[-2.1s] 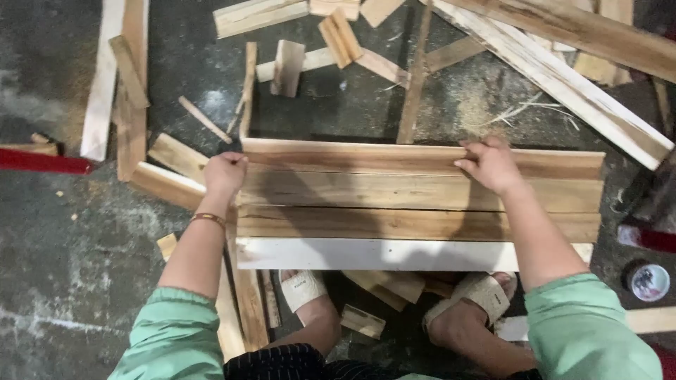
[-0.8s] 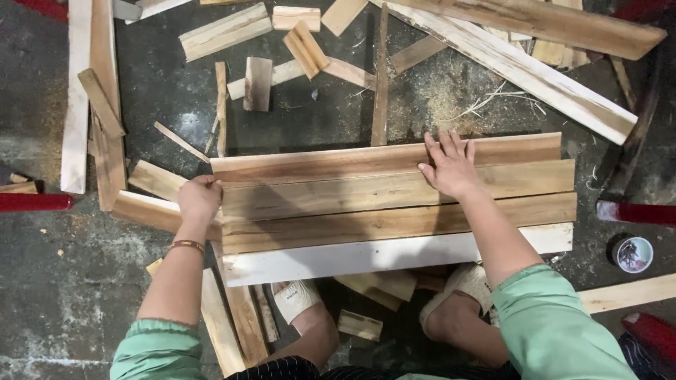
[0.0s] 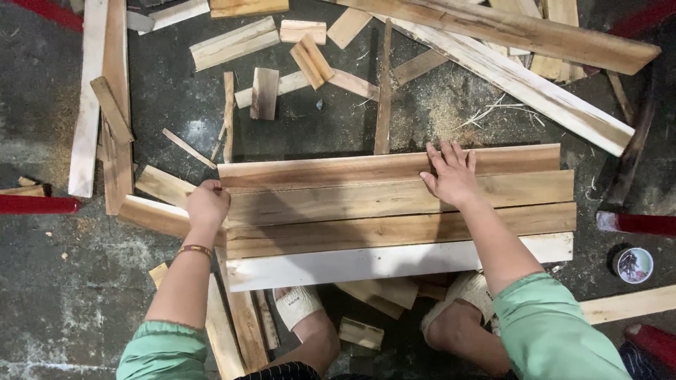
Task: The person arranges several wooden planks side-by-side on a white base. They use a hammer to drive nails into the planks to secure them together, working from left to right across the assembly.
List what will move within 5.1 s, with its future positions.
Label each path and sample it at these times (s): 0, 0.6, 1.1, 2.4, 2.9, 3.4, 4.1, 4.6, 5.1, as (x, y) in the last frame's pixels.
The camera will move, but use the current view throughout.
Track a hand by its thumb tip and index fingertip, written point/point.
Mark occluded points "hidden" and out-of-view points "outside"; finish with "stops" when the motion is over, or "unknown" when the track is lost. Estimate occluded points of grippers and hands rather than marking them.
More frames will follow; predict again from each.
reddish-brown streaked plank: (390, 168) (390, 167) (389, 170) (405, 169) (407, 168) (404, 169) (396, 171) stops
left hand: (227, 194)/(222, 190) (225, 194)/(223, 188) (223, 197)/(219, 188) (222, 180)/(239, 190) (237, 182)/(237, 191) (254, 182)/(229, 175) (238, 179)/(233, 181) (308, 181)/(319, 155) (394, 204)/(384, 173)
right hand: (421, 175)/(428, 147) (483, 158)/(499, 144) (579, 180)/(578, 172) (557, 168)/(573, 164) (550, 173)/(574, 166) (546, 177)/(573, 171) (544, 179)/(566, 177) stops

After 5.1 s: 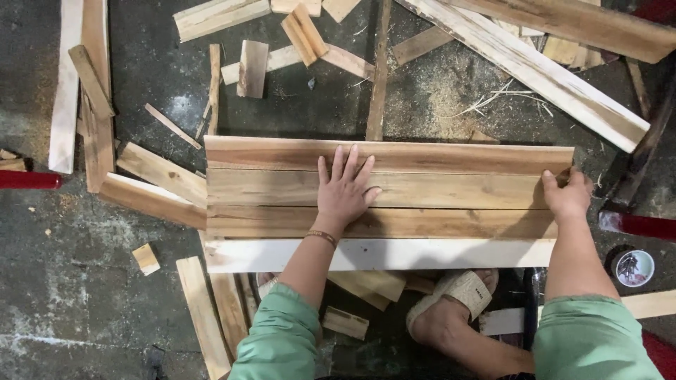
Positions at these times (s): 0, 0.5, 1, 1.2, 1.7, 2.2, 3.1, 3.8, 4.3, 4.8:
long brown plank with angled end: (539, 14) (539, 14) (539, 14) (539, 14) (539, 14) (539, 14) (539, 14) outside (402, 75) (385, 134)
pale tan plank: (390, 190) (407, 189) (399, 189) stops
left hand: (381, 191)/(372, 158) (382, 190)/(373, 158) (380, 192)/(373, 159) (380, 192)/(372, 160) (385, 190)/(375, 161) (395, 192)/(392, 154) (400, 188)/(391, 151) (401, 189)/(391, 150) (402, 191)/(393, 153) (397, 194)/(390, 156)
right hand: (547, 171)/(571, 171) (419, 164)/(429, 130) (402, 172)/(412, 141) (402, 172)/(411, 142) (398, 164)/(408, 142) (487, 139)/(496, 123) (548, 8)/outside (560, 20)/(569, 3) (470, 121)/(465, 78) (434, 158)/(432, 121)

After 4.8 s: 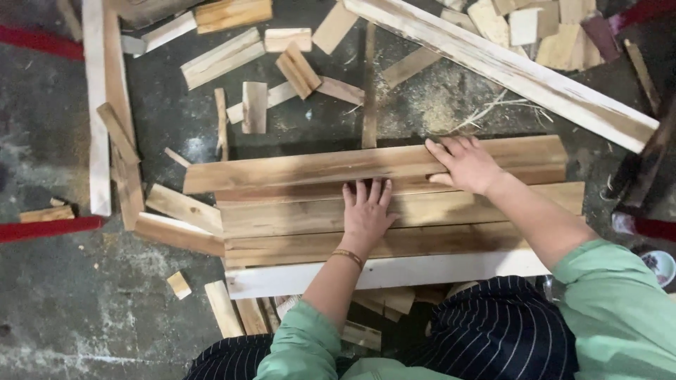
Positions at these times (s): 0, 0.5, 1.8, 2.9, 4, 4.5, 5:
long brown plank with angled end: (378, 167) (386, 163) (394, 149) (390, 152) (374, 152) stops
right hand: (431, 180)/(426, 145) (430, 178)/(433, 135) (449, 166)/(444, 130) (438, 167)/(440, 131) (488, 138)/(501, 107) (565, 222)/(567, 220) (580, 204)/(593, 198)

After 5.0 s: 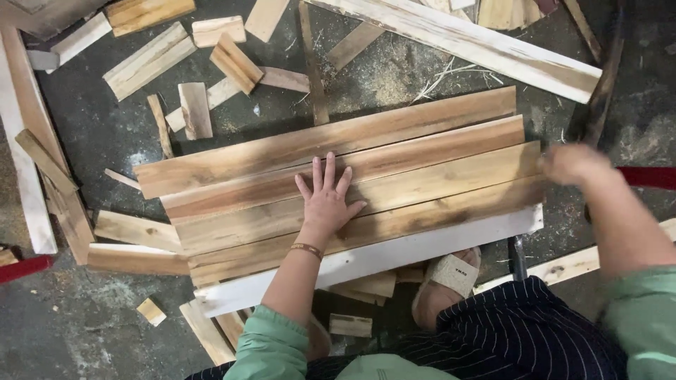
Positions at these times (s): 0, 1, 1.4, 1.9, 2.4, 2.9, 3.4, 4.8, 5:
long brown plank with angled end: (331, 140) (331, 140) (331, 140) (329, 141) (328, 140) (336, 138) (337, 135) (335, 135) (348, 137)
left hand: (365, 204)/(350, 168) (363, 206)/(351, 168) (363, 207)/(350, 168) (362, 207)/(350, 171) (361, 206)/(349, 171) (362, 205)/(351, 170) (303, 185)/(291, 174) (184, 194)/(171, 193) (183, 196)/(171, 190)
right hand: (538, 161)/(550, 153) (467, 57)/(469, 31) (457, 84)/(460, 68) (359, 137)/(356, 113) (346, 144)/(356, 113) (349, 138)/(364, 116) (348, 137)/(363, 113) (345, 134)/(368, 123) (345, 137)/(370, 124)

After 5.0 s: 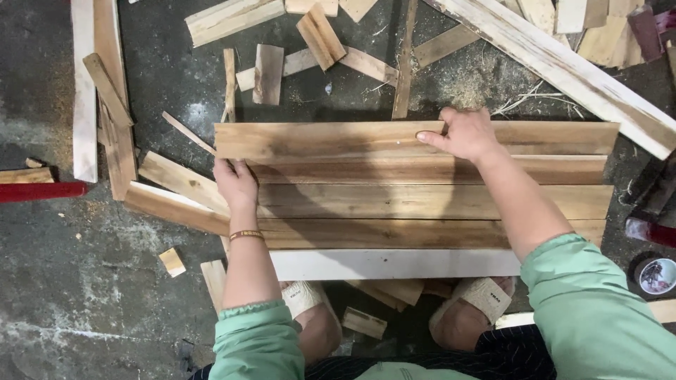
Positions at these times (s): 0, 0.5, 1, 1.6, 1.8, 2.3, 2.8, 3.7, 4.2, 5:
left hand: (236, 159)/(226, 150) (236, 161)/(225, 152) (218, 153)/(223, 147) (225, 149)/(231, 153) (225, 148)/(232, 157) (228, 145)/(205, 147) (409, 169)/(400, 123) (408, 184)/(420, 142) (410, 185)/(419, 141) (414, 195)/(420, 140)
right hand: (417, 138)/(441, 132) (418, 136)/(443, 130) (420, 135)/(442, 127) (419, 137)/(441, 125) (418, 137)/(441, 125) (417, 134)/(443, 122) (419, 135)/(447, 125) (431, 137)/(440, 109) (630, 249)/(641, 253) (547, 299)/(558, 303)

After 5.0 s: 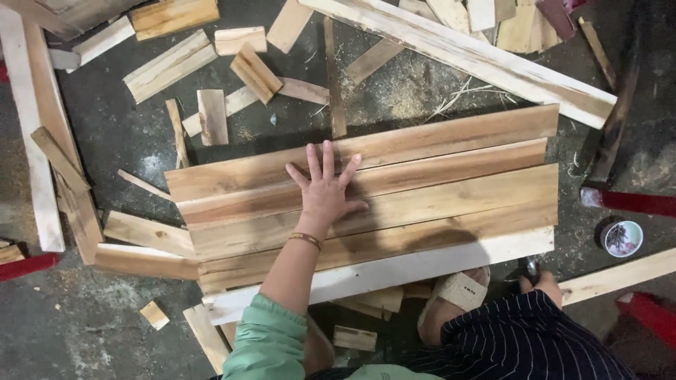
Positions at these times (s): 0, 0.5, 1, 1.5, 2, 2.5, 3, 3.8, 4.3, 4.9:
reddish-brown streaked plank: (368, 180) (368, 180) (368, 180) (368, 180) (368, 180) (368, 180) (368, 180) (343, 182) (357, 189) (356, 200)
long brown plank with angled end: (365, 152) (365, 152) (365, 152) (365, 152) (365, 152) (365, 152) (365, 152) (347, 147) (364, 155) (357, 166)
dark-handled claw hammer: (530, 271) (605, 263) (393, 177) (375, 170) (370, 172) (369, 169) (371, 165) (412, 150) stops
left hand: (367, 208)/(360, 155) (362, 210)/(359, 160) (362, 212)/(358, 167) (362, 210)/(353, 171) (361, 209)/(355, 172) (362, 209)/(357, 172) (363, 208)/(359, 169) (331, 136)/(326, 127) (330, 150)/(314, 153) (330, 165)/(311, 169)
right hand: (524, 280)/(536, 282) (586, 280)/(604, 288) (408, 197)/(420, 180) (385, 192)/(400, 176) (380, 194)/(396, 180) (379, 193)/(393, 177) (377, 189)/(390, 174) (407, 158)/(419, 153) (408, 160)/(414, 138) (402, 154)/(420, 150)

